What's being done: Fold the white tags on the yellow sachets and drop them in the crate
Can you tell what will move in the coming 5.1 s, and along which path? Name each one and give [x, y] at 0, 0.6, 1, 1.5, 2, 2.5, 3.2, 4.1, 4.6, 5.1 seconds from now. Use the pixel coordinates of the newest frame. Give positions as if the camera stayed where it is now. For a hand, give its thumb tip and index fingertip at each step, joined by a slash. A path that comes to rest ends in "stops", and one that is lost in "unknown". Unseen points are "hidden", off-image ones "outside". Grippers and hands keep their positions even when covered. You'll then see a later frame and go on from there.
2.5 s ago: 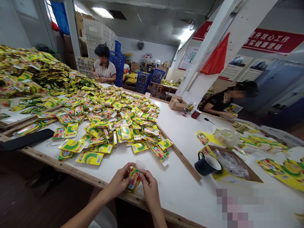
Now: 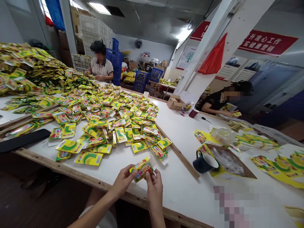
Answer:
yellow sachet: [142, 169] [134, 179] [130, 180] [130, 180] hidden hidden hidden hidden hidden hidden
yellow sachet: [114, 138] [114, 138] [114, 138] [114, 138] [113, 138] [117, 154] [137, 181] [136, 181] hidden hidden
yellow sachet: hidden hidden hidden hidden hidden hidden [122, 142] [122, 142] [121, 140] [126, 152]
left hand: [138, 169]/[140, 170] [133, 177]/[137, 167] [133, 169]/[135, 169] [133, 168]/[134, 168] [117, 145]/[114, 138] [114, 159]/[110, 153] [136, 174]/[141, 172] [138, 168]/[140, 170] [120, 151]/[126, 145] [126, 146]/[129, 148]
right hand: [149, 170]/[151, 166] [142, 171]/[138, 171] [137, 172]/[135, 169] [137, 169]/[135, 169] unknown

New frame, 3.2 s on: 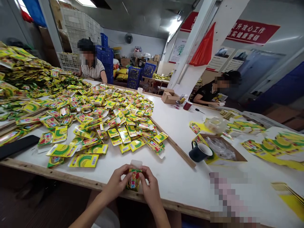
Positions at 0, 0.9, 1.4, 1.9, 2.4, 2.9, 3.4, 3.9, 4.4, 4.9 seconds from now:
yellow sachet: [116, 141] [116, 141] [116, 139] [121, 151] [137, 177] [134, 180] [135, 179] [152, 202] hidden hidden
yellow sachet: [155, 147] [155, 147] [155, 147] [155, 147] [155, 147] [155, 147] [155, 147] [155, 147] [154, 149] [141, 178]
left hand: [133, 172]/[137, 169] [135, 166]/[137, 167] [116, 150]/[122, 144] [120, 144]/[123, 146] [136, 173]/[137, 170] [136, 170]/[139, 169] [138, 167]/[138, 167] [152, 192]/[153, 186] [152, 189]/[156, 181] [139, 175]/[141, 164]
right hand: [140, 173]/[138, 169] [139, 167]/[138, 168] unknown

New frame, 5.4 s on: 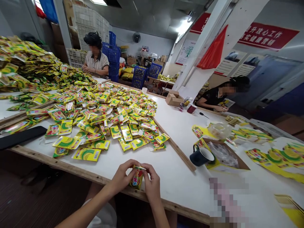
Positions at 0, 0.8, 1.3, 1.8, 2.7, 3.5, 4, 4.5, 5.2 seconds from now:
yellow sachet: [126, 133] [126, 133] [126, 133] [126, 136] [137, 176] [137, 178] [188, 208] hidden hidden
yellow sachet: [125, 144] [125, 144] [125, 144] [125, 144] [125, 144] [125, 144] [124, 141] [121, 151] [137, 176]
left hand: [137, 169]/[141, 165] [138, 170]/[141, 170] [121, 143]/[127, 144] [128, 139]/[132, 133] [139, 167]/[141, 165] [140, 165]/[141, 166] [130, 153]/[132, 146] [122, 159]/[123, 160] [136, 172]/[137, 161]

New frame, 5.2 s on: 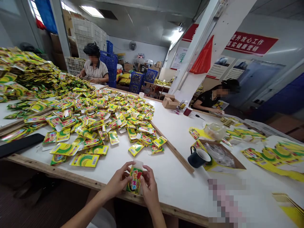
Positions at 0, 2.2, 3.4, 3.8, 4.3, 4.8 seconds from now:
yellow sachet: [136, 149] [140, 155] [140, 181] [139, 180] [172, 198] hidden
yellow sachet: [114, 137] [114, 137] [114, 137] [114, 137] [114, 137] [125, 148]
left hand: [134, 175]/[136, 164] [139, 158]/[138, 156] [142, 170]/[143, 170] [141, 167]/[142, 168] [125, 158]/[127, 152] [123, 148]/[126, 151]

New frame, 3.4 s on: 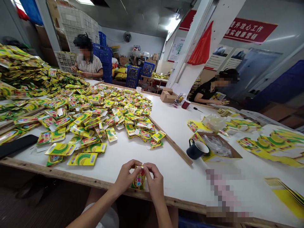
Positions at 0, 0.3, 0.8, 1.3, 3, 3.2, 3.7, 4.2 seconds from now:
yellow sachet: [139, 178] [138, 177] [172, 193] hidden hidden hidden hidden hidden
yellow sachet: [112, 134] [112, 134] [112, 134] [123, 145] [139, 179] [140, 177] hidden hidden
yellow sachet: [145, 134] [145, 134] [145, 134] [145, 134] [145, 134] [145, 134] [143, 134] [143, 145]
left hand: [141, 166]/[143, 165] [140, 163]/[141, 164] [123, 154]/[125, 149] [121, 145]/[124, 148] [140, 170]/[142, 168] [141, 171]/[141, 160] [141, 139]/[138, 134] [139, 147]/[139, 147]
right hand: [145, 167]/[143, 167] [144, 163]/[144, 165] [176, 182]/[175, 180] unknown

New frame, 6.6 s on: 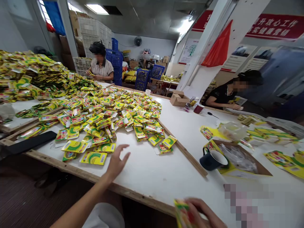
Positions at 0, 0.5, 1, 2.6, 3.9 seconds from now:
yellow sachet: [113, 135] [117, 132] [136, 146] [141, 179] hidden
yellow sachet: [107, 148] [107, 148] [107, 148] [107, 148] [115, 146]
left hand: [129, 152]/[129, 146] [118, 134]/[118, 131] [136, 151]/[133, 142] [144, 165]/[143, 167] [111, 150]/[112, 146]

